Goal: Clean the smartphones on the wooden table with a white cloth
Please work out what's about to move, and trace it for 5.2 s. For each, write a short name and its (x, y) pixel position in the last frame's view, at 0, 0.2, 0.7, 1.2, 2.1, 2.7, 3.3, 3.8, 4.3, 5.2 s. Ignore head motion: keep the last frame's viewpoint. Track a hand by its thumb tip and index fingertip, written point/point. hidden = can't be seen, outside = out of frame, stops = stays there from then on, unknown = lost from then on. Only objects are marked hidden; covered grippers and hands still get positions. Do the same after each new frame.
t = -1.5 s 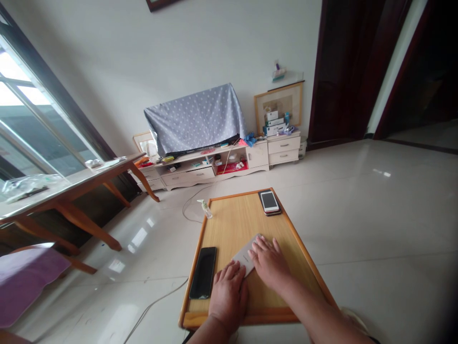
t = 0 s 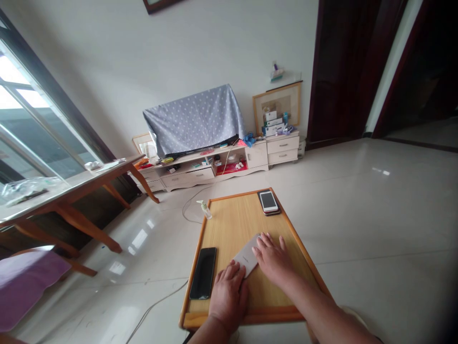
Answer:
white cloth: hidden hidden hidden (261, 247) (249, 243) (238, 256) (246, 238) (255, 238) (251, 260) (245, 257)
right hand: (253, 251)/(255, 241) (247, 268)/(246, 255) (249, 274)/(246, 260) (268, 246)/(262, 236) (251, 260)/(248, 246) (248, 269)/(243, 253) (244, 249)/(246, 239) (251, 256)/(253, 243) (261, 250)/(257, 245) (250, 261)/(247, 261)

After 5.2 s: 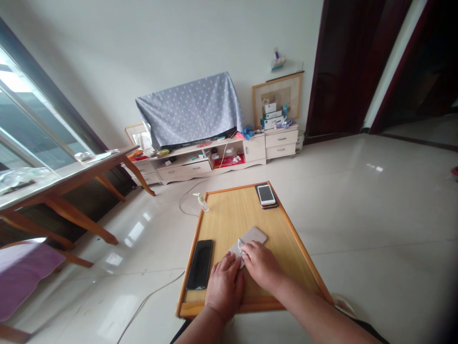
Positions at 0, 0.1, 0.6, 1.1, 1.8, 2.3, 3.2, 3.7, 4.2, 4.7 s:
rose-gold smartphone: (250, 242) (245, 247) (244, 248) (243, 248) (251, 239) (243, 249) (238, 259) (238, 258) (241, 256) (243, 252)
white cloth: (242, 249) (249, 242) (249, 236) (248, 230) (230, 239) (251, 230) (254, 243) (250, 251) (247, 258) (242, 269)
right hand: (247, 253)/(243, 253) (251, 247)/(248, 247) (252, 253)/(248, 244) (245, 247)/(246, 239) (230, 252)/(231, 243) (249, 246)/(250, 235) (253, 264)/(252, 259) (256, 272)/(253, 276) (248, 259)/(247, 262) (248, 266)/(243, 266)

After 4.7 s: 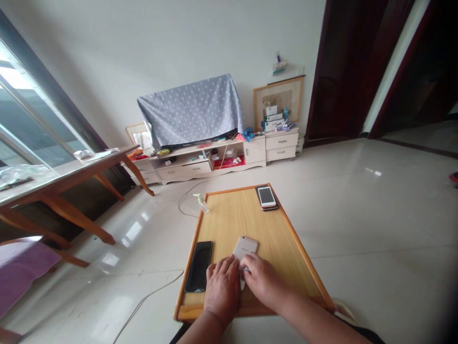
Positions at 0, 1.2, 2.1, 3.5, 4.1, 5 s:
rose-gold smartphone: (243, 254) (242, 256) (246, 256) (252, 252) (246, 258) (245, 259)
white cloth: (243, 271) (249, 249) (255, 241) (246, 250) (254, 241) (247, 242)
right hand: (248, 269)/(244, 269) (248, 270)/(244, 254) (256, 259)/(251, 246) (249, 270)/(244, 254) (250, 259)/(247, 245) (249, 257)/(243, 244)

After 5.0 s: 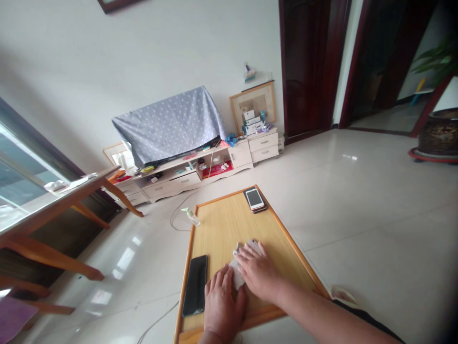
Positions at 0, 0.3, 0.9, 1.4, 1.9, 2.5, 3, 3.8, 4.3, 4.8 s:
rose-gold smartphone: (238, 269) (239, 266) (249, 254) (244, 260) (246, 261) (245, 261) (244, 258) (243, 254) (245, 253) (248, 253)
white cloth: (238, 250) (237, 249) (232, 253) (236, 252) (246, 257) (254, 246) (256, 242) (246, 261) (250, 258) (255, 259)
left hand: (238, 289)/(234, 270) (238, 288)/(234, 269) (239, 289)/(234, 269) (240, 288)/(235, 268) (241, 286)/(235, 268) (244, 283)/(236, 267) (242, 281)/(235, 266) (239, 282)/(233, 265) (241, 280)/(234, 264) (244, 278)/(237, 264)
right hand: (241, 266)/(235, 253) (240, 266)/(234, 252) (236, 269)/(229, 255) (242, 271)/(232, 256) (249, 280)/(242, 263) (254, 270)/(248, 256) (257, 265)/(251, 252) (249, 281)/(242, 266) (252, 278)/(245, 263) (257, 277)/(251, 264)

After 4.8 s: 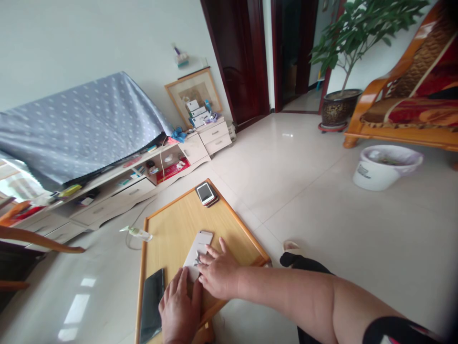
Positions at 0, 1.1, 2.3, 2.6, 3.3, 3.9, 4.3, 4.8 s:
rose-gold smartphone: (197, 254) (192, 256) (193, 257) (195, 253) (191, 259) (185, 269) (186, 265) (181, 276)
white cloth: (198, 259) (193, 255) (200, 238) (191, 260) (195, 242) (188, 250) (181, 266) (182, 258)
left hand: (194, 280)/(187, 269) (190, 284)/(183, 271) (190, 283)/(184, 271) (191, 282)/(184, 270) (190, 283)/(184, 271) (187, 295)/(180, 279) (185, 299)/(178, 281) (184, 299)/(177, 282)
right hand: (200, 276)/(196, 265) (196, 273)/(192, 262) (201, 255)/(199, 246) (195, 278)/(191, 267) (196, 261)/(193, 250) (185, 273)/(187, 258) (179, 284)/(181, 270) (180, 276)/(182, 264)

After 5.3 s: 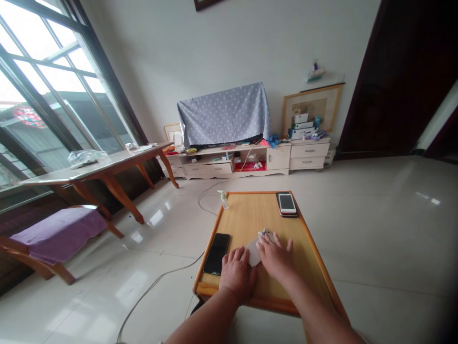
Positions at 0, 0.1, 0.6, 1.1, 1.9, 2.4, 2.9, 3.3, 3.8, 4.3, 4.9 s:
rose-gold smartphone: (255, 250) (257, 250) (253, 251) (260, 244) (262, 246) (263, 246) (262, 246) (261, 246) (258, 245) (248, 246) (241, 248)
white cloth: (263, 234) (267, 234) (262, 233) (249, 240) (253, 251) (254, 250) (255, 246) (253, 250) (251, 245) (259, 236) (255, 236)
left hand: (256, 268)/(252, 251) (255, 269)/(251, 250) (255, 269)/(251, 251) (255, 268)/(251, 250) (255, 269)/(251, 251) (255, 268)/(251, 251) (255, 268)/(252, 251) (254, 268)/(251, 251) (251, 265)/(249, 251) (246, 264)/(246, 250) (242, 266)/(240, 250)
right hand: (259, 244)/(259, 236) (262, 241)/(263, 233) (256, 242)/(258, 233) (248, 249)/(247, 241) (254, 264)/(249, 255) (255, 261)/(250, 254) (256, 257)/(253, 252) (253, 261)/(251, 252) (254, 258)/(252, 249) (256, 251)/(256, 241) (254, 251)/(254, 240)

